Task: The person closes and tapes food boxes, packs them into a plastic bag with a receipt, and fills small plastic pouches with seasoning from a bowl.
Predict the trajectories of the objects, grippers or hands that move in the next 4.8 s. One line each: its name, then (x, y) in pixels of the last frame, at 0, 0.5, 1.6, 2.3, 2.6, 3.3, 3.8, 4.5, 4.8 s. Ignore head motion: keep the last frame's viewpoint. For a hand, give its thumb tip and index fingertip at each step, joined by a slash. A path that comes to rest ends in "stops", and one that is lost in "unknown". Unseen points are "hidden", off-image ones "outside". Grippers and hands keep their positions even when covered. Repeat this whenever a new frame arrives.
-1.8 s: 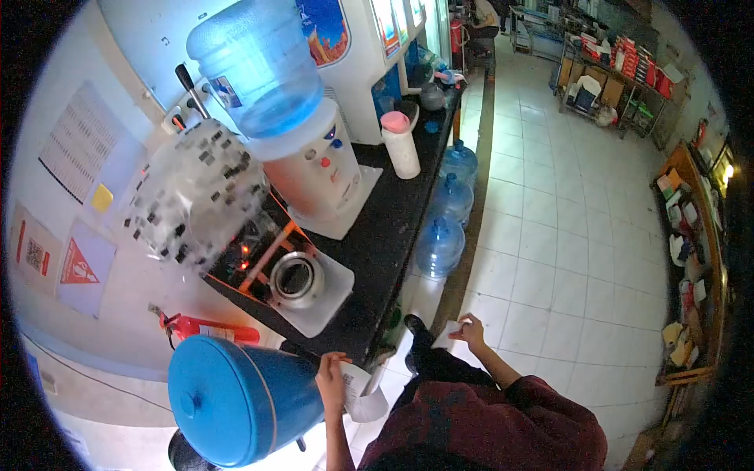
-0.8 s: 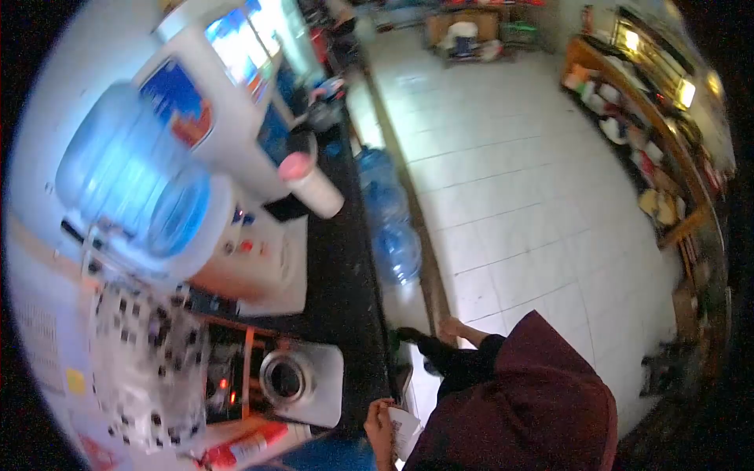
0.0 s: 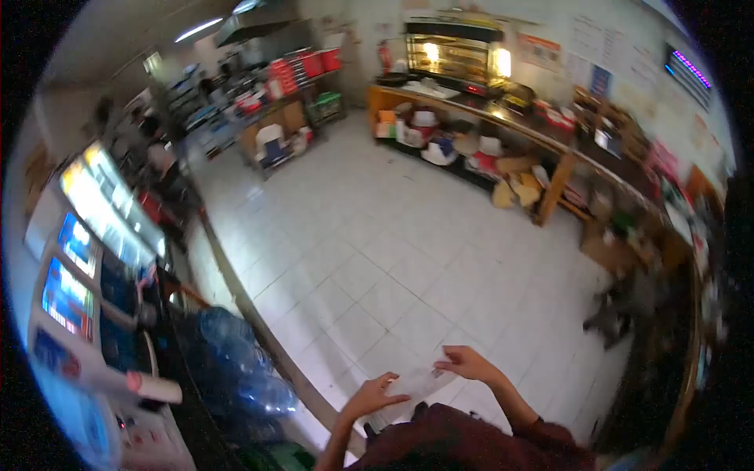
white paper receipt: (418, 383) (447, 216) (370, 95) (355, 70) (338, 66) (302, 64) stops
left hand: (407, 391)/(397, 372) (390, 228)/(391, 231) (353, 93)/(347, 98) (345, 64)/(347, 67) (331, 63)/(333, 66) (301, 63)/(302, 64) (296, 67)/(298, 69) stops
right hand: (433, 369)/(449, 368) (483, 200)/(481, 202) (390, 92)/(383, 94) (364, 73)/(366, 75) (344, 64)/(344, 67) (318, 61)/(318, 62) (306, 63)/(306, 64) stops

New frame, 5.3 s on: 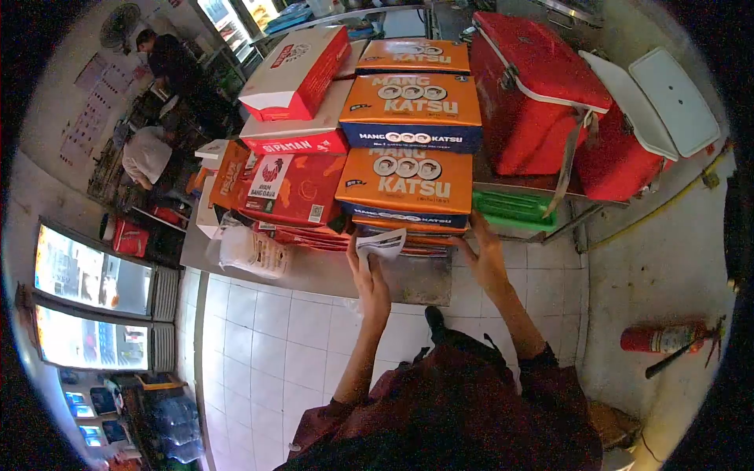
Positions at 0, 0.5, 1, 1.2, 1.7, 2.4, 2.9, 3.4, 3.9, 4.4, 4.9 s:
white paper receipt: (379, 247) (361, 270) (354, 289) (356, 303) (289, 465) outside outside outside hidden hidden hidden
orange Mang Katsu box: (406, 184) (415, 195) (421, 208) (431, 224) (322, 358) outside hidden hidden hidden hidden hidden
orange Mang Katsu box: (406, 231) (416, 246) (427, 264) (441, 278) (389, 363) outside outside outside outside stops
left hand: (370, 255)/(357, 236) (357, 269)/(351, 248) (352, 283)/(351, 259) (351, 300)/(349, 279) (272, 462)/(276, 446) outside outside unknown
right hand: (456, 238)/(468, 209) (492, 207)/(486, 203) (472, 244)/(486, 217) (491, 271)/(502, 240) (365, 336)/(366, 304) outside unknown

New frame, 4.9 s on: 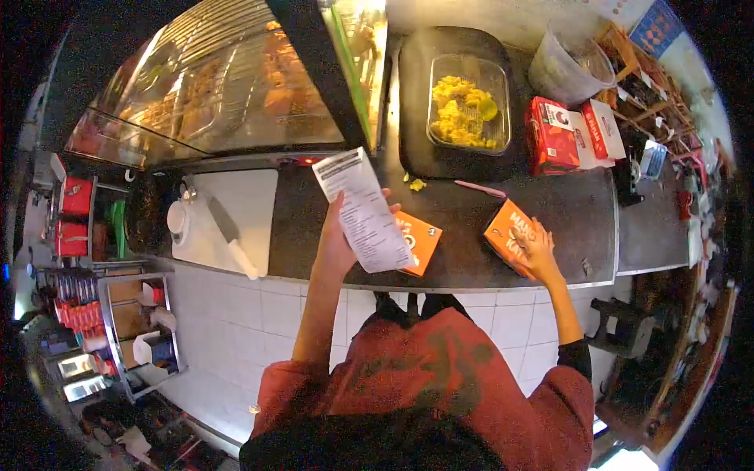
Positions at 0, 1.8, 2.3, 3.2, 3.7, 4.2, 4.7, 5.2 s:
white paper receipt: (362, 211) (402, 222) (413, 229) (428, 198) (428, 201) (451, 200) (456, 197) (446, 217)
orange Mang Katsu box: (416, 244) (429, 225) (428, 222) stops
small green sauce sachets: hidden hidden hidden (592, 56) (619, 89) (647, 190) (643, 186) (639, 190)
left hand: (336, 190)/(371, 181) (365, 201)/(405, 183) (411, 216)/(425, 219) (425, 183)/(424, 193) (425, 191)/(427, 198) (450, 188)/(443, 194) (460, 181)/(443, 192) (445, 205)/(438, 211)
right hand: (508, 264)/(515, 227) (395, 247)/(391, 225) (438, 186)/(437, 182) (585, 52)/(586, 43) (618, 78)/(615, 77) (648, 179)/(649, 178) (647, 176)/(648, 174) (642, 179)/(643, 177)

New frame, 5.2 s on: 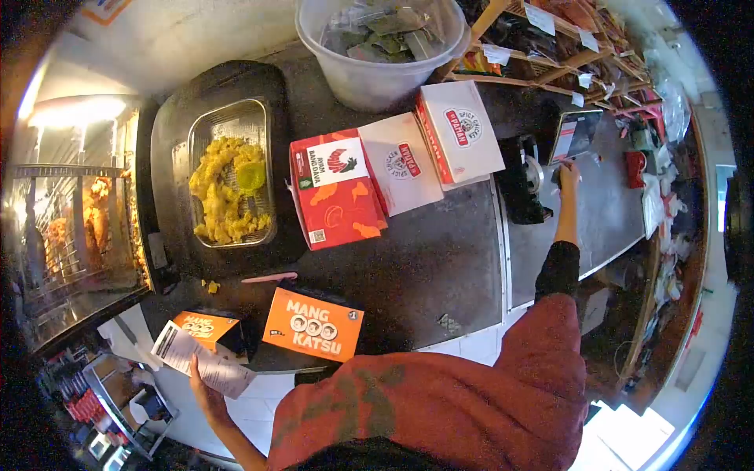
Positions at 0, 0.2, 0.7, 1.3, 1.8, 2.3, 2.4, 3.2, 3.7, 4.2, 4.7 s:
white paper receipt: (203, 359) (202, 361) (190, 353) (175, 360) (164, 367) (167, 355) (166, 354) (175, 356) (216, 369) (386, 326) (419, 314)
orange Mang Katsu box: (312, 323) (312, 323) (311, 327) (302, 338) (272, 360) (272, 360) (272, 360) (290, 336) (324, 357) (485, 298) (524, 267)
orange Mang Katsu box: (212, 333) (212, 333) (212, 333) (210, 360) (195, 374) (193, 372) (191, 374) (185, 387) (220, 405) (458, 367) (580, 302)
small green sauce sachets: (557, 177) (562, 174) (340, 378) (298, 378) (263, 375) hidden hidden hidden hidden hidden hidden
left hand: (190, 358)/(201, 348) (191, 365)/(200, 354) (183, 357)/(189, 343) (172, 363)/(184, 355) (140, 350)/(161, 342) (135, 342)/(166, 333) (130, 342)/(165, 327) (140, 332)/(174, 332) (172, 343)/(223, 338) (337, 293)/(391, 272) (404, 298)/(418, 284)
right hand: (560, 162)/(562, 158) (567, 156)/(570, 150) (348, 383)/(337, 361) (315, 345)/(317, 326) (264, 377)/(258, 363) (219, 380)/(208, 366) (213, 378)/(210, 371) (333, 352)/(317, 337) (374, 346)/(352, 333) (518, 269)/(506, 259) (554, 54)/(558, 58)

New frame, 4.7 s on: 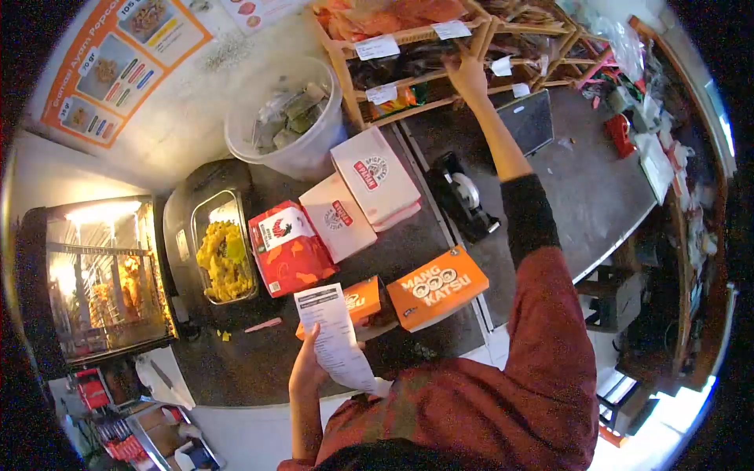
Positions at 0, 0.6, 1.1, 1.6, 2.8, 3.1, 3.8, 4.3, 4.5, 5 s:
white paper receipt: (337, 338) (395, 340) (364, 305) (378, 319) (287, 360) (282, 366) (288, 367) stops
orange Mang Katsu box: (437, 288) (437, 288) (427, 280) (415, 284) stops
orange Mang Katsu box: (363, 309) (363, 309) (363, 309) (363, 309) (341, 321) (351, 311) (351, 311) (351, 311) (347, 309) (315, 330)
dark sauce sachet: (448, 57) (452, 76) (460, 277) hidden hidden hidden hidden hidden hidden hidden
left hand: (313, 323)/(341, 315) (395, 326)/(406, 339) (351, 278)/(379, 264) (378, 309)/(386, 319) (279, 353)/(296, 350) (272, 355)/(267, 350) (294, 384)/(262, 366) (293, 365)/(258, 342) (328, 351)/(298, 322) (271, 335)/(271, 325)
right hand: (442, 62)/(453, 62) (445, 59)/(440, 52) (479, 270)/(482, 267) (501, 43)/(506, 39) (344, 359)/(339, 348) (300, 389)/(294, 383) (310, 374)/(315, 370) (424, 304)/(424, 299) (392, 311)/(391, 301) (353, 317)/(364, 302)

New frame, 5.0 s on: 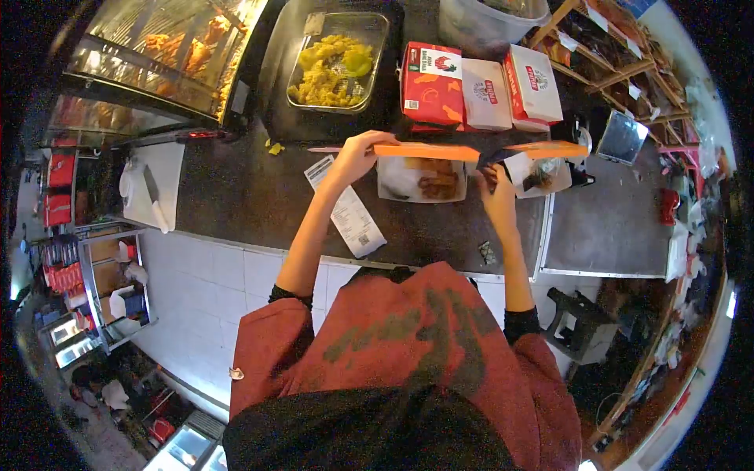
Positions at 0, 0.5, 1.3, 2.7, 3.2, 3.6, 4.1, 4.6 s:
orange Mang Katsu box: (425, 170) (421, 168) (424, 189) (426, 190) (426, 194) (427, 192) (430, 189) (432, 187)
left hand: (381, 148)/(394, 134) (381, 160)/(370, 145) (383, 192)/(374, 179) (402, 204)/(430, 189) (407, 220)/(433, 191) (405, 228)/(434, 194) (424, 222)/(440, 205) (429, 221)/(442, 200)
right hand: (479, 173)/(489, 168) (448, 172)/(462, 149) (468, 199)/(465, 180) (449, 213)/(434, 187) (441, 224)/(436, 190) (443, 221)/(438, 189) (604, 172)/(600, 171) (597, 166)/(591, 175)

